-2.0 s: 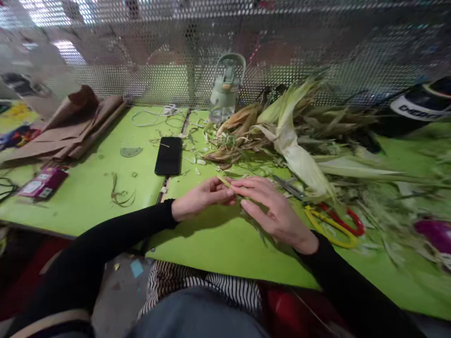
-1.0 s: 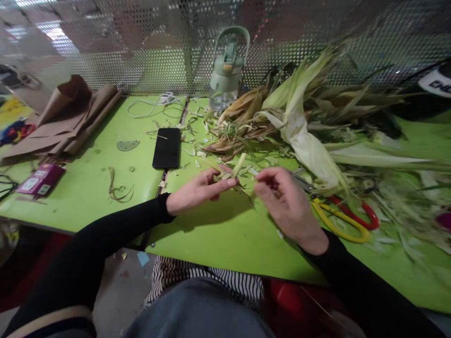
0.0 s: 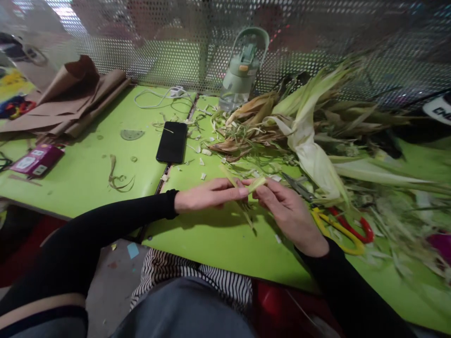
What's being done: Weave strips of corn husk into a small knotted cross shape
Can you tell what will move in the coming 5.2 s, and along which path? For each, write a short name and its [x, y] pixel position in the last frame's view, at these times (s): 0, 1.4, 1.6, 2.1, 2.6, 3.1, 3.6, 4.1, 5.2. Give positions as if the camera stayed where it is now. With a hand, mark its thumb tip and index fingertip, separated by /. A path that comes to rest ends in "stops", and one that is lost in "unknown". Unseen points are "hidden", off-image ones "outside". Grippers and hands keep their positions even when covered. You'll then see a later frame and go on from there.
knotted corn husk cross: [245, 192] [237, 180] [240, 183] [241, 187] [241, 189] [238, 187] [235, 180] [239, 184] [238, 185]
left hand: [256, 192]/[246, 204] [235, 171]/[249, 174] [242, 177]/[247, 176] [241, 178]/[248, 184] [244, 186]/[247, 192] [247, 186]/[245, 191] [243, 185]/[240, 176] [246, 188]/[251, 179] [246, 183]/[244, 183]
right hand: [254, 185]/[243, 189] [283, 176]/[267, 176] [249, 196]/[248, 188] [252, 191]/[247, 192] [251, 191]/[251, 195] [257, 187]/[255, 190] [237, 195]/[241, 202] [233, 200]/[237, 212] [232, 202]/[240, 218]

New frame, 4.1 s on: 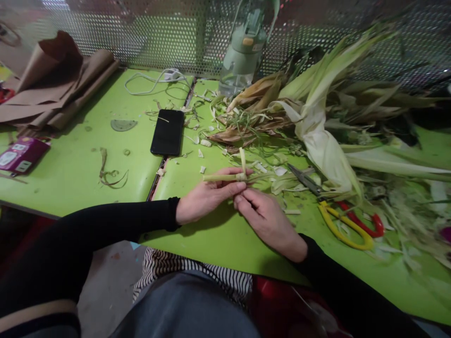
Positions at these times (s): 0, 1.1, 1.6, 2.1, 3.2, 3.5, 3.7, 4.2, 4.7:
knotted corn husk cross: [242, 177] [241, 179] [249, 180] [248, 186] [248, 193] [245, 190] [242, 200] [249, 200] [249, 191]
left hand: [250, 182]/[256, 172] [251, 177]/[247, 176] [248, 189]/[250, 178] [246, 192]/[243, 197] [257, 203]/[249, 193] [250, 200]/[248, 193] [250, 214]/[251, 209] [262, 204]/[256, 211] [253, 200]/[256, 194]
right hand: [236, 195]/[240, 208] [235, 198]/[242, 215] [245, 198]/[250, 219] [248, 196]/[262, 217] [246, 206]/[254, 225] [245, 199]/[247, 202] [246, 190]/[242, 181] [253, 187]/[259, 203] [257, 181]/[253, 181]

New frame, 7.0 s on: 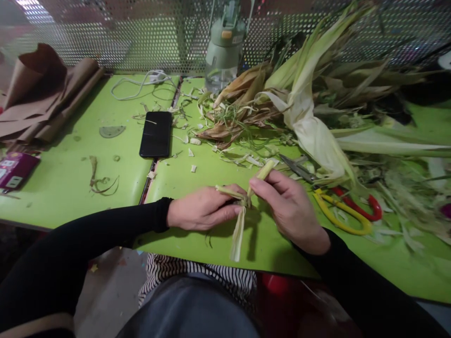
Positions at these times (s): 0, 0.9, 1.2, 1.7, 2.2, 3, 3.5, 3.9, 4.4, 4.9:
knotted corn husk cross: [246, 200] [235, 182] [233, 184] [229, 205] [231, 216] [244, 232] [237, 193] [237, 196] [231, 184] [232, 189]
left hand: [244, 210]/[244, 209] [241, 187]/[234, 199] [237, 190]/[233, 170] [244, 222]/[239, 210] [235, 231]/[240, 221] [246, 245]/[247, 235] [234, 190]/[245, 180] [236, 201]/[251, 191] [238, 196]/[244, 190] [240, 192]/[239, 185]
right hand: [247, 179]/[255, 193] [243, 186]/[246, 202] [241, 188]/[246, 203] [238, 215]/[255, 232] [249, 238]/[280, 257] [237, 192]/[245, 203] [234, 208]/[237, 189] [231, 212]/[229, 205] [239, 199]/[235, 198] [237, 207]/[239, 214]

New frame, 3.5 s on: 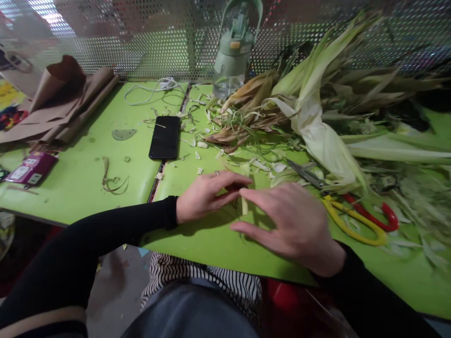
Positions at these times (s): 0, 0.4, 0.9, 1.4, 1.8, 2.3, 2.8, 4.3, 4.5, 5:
knotted corn husk cross: [243, 195] [243, 199] [237, 187] [238, 192] [237, 195] [236, 204] [243, 173] [238, 183] [235, 184] [234, 183]
left hand: [240, 193]/[251, 183] [242, 203]/[257, 194] [244, 198]/[250, 193] [246, 194]/[245, 188] [238, 208]/[245, 194] [244, 215]/[243, 203] [224, 176]/[237, 148] [238, 184]/[226, 196] [234, 188]/[227, 188] [233, 184]/[224, 194]
right hand: [240, 210]/[243, 192] [237, 215]/[234, 207] [244, 202]/[241, 201] [242, 209]/[244, 216] [248, 200]/[250, 214] [254, 215]/[263, 234] [256, 185]/[252, 183] [240, 185]/[240, 189] [238, 185]/[240, 192] [236, 182]/[245, 197]

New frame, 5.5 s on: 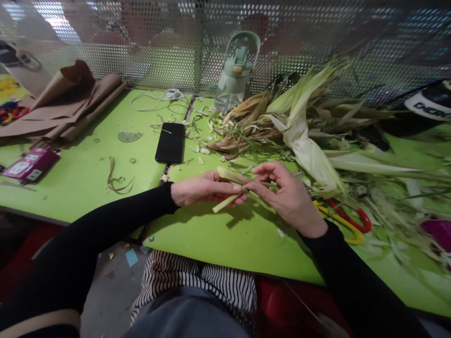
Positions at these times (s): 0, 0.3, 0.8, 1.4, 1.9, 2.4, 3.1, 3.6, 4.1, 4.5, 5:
knotted corn husk cross: [244, 188] [242, 175] [240, 173] [235, 174] [239, 184] [254, 202] [244, 185] [241, 178] [241, 201] [244, 187] [233, 181]
left hand: [244, 193]/[250, 188] [240, 181]/[244, 172] [239, 179]/[241, 167] [242, 181]/[240, 173] [249, 192]/[245, 187] [256, 214]/[255, 208] [240, 190]/[251, 180] [239, 180]/[240, 175] [246, 190]/[246, 182] [247, 194]/[245, 184] [233, 181]/[238, 181]
right hand: [244, 185]/[250, 175] [267, 177]/[268, 170] [238, 204]/[225, 200] [251, 187]/[246, 180] [266, 178]/[251, 188] [253, 183]/[251, 198] [268, 178]/[263, 172] [257, 188]/[257, 178] [239, 207]/[232, 206] [250, 186]/[250, 182] [251, 183]/[252, 177]

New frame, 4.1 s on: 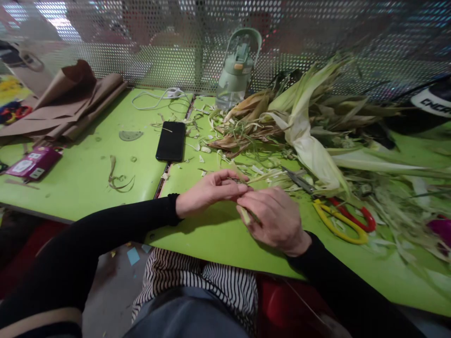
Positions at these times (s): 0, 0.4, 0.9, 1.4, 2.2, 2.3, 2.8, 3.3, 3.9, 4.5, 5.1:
knotted corn husk cross: [242, 199] [245, 185] [234, 180] [234, 184] [241, 186] [240, 183] [238, 195] [246, 204] [242, 199] [242, 199] [238, 192]
left hand: [247, 188]/[247, 180] [247, 192]/[246, 182] [234, 179]/[239, 180] [239, 186]/[240, 185] [247, 193]/[246, 196] [246, 190]/[246, 195] [252, 200]/[245, 205] [252, 203]/[243, 222] [243, 209]/[248, 225] [249, 206]/[258, 219] [249, 199]/[252, 207]
right hand: [240, 206]/[232, 204] [251, 184]/[251, 181] [252, 181]/[252, 176] [244, 193]/[237, 185] [253, 187]/[261, 183] [257, 183]/[261, 180] [244, 194]/[236, 189] [245, 189]/[238, 191] [246, 201]/[252, 208] [247, 198]/[243, 200] [245, 197]/[238, 193]

